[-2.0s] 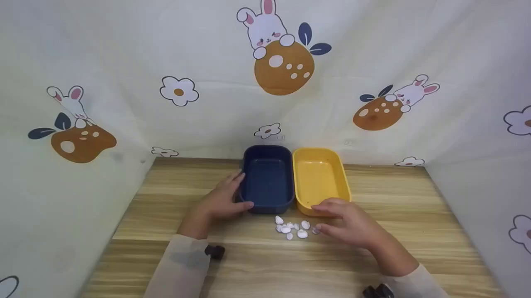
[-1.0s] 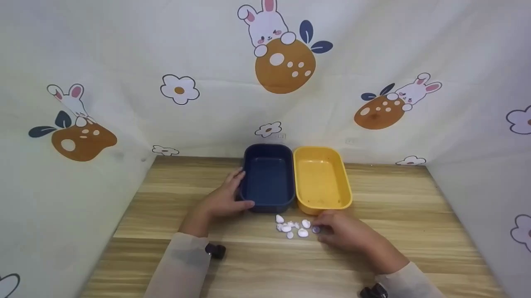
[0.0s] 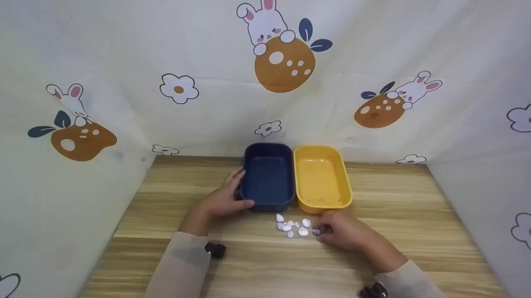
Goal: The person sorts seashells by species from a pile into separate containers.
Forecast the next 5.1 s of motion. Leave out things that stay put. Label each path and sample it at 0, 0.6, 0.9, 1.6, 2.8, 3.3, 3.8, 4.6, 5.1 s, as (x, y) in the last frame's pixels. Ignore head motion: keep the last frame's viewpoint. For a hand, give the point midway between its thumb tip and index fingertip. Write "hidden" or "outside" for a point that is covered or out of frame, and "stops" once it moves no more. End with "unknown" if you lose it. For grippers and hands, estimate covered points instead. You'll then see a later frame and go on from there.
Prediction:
gray round seashell: (316, 232) (317, 230) (319, 221) (328, 186) (318, 200) stops
right hand: (315, 239) (313, 237) (316, 226) (324, 190) (317, 195) (311, 205) (310, 218) (303, 235) (302, 237)

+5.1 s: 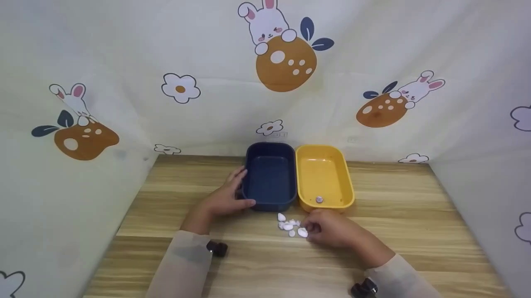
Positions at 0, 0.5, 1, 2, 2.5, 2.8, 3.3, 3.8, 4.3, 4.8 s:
large white oval seashell: (303, 233) (304, 233) (299, 225) (278, 191) (276, 186) (275, 202) hidden hidden hidden hidden
right hand: (303, 236) (302, 237) (297, 230) (276, 197) (274, 190) (276, 189) (278, 197) (291, 210) (298, 216) (304, 228)

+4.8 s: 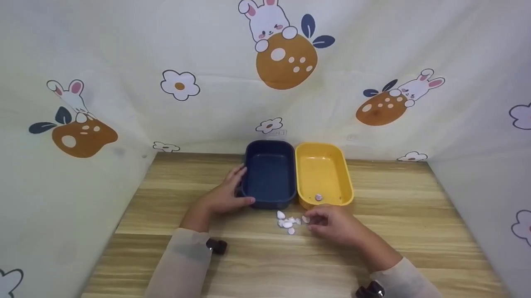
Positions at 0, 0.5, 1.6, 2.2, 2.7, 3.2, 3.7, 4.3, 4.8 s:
white teardrop seashell: (305, 219) (307, 221) (307, 227) (299, 208) (288, 195) (277, 189) (280, 184) (281, 189) (282, 193)
right hand: (303, 226) (302, 229) (304, 234) (295, 213) (284, 200) (272, 192) (275, 187) (275, 188) (279, 202)

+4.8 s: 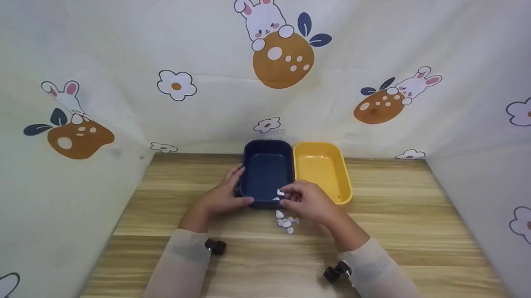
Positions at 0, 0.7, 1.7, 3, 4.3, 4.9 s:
tiny white seashell: (297, 220) (297, 220) (297, 224) (300, 229) (335, 188) hidden
right hand: (277, 201) (294, 210) (293, 229) (297, 234) (332, 192) (329, 193)

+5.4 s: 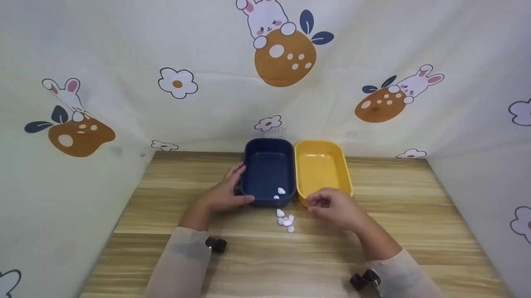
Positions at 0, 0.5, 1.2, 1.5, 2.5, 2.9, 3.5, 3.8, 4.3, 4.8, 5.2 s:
small white round seashell: (290, 228) (290, 228) (291, 229) (292, 231) (293, 216) (318, 190) (330, 184) hidden hidden hidden hidden
right hand: (305, 209) (293, 225) (288, 234) (289, 235) (292, 221) (314, 195) (327, 188) (327, 185) (311, 193) (291, 211) (287, 219)

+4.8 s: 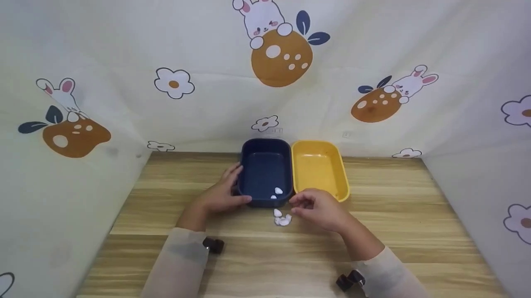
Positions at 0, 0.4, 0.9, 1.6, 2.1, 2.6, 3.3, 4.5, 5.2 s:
small white pointed seashell: (289, 217) (289, 217) (289, 217) (292, 223) (292, 220) (301, 206) (333, 181) hidden hidden
right hand: (289, 211) (284, 219) (285, 225) (290, 228) (290, 226) (300, 211) (330, 186) (304, 199) (282, 223)

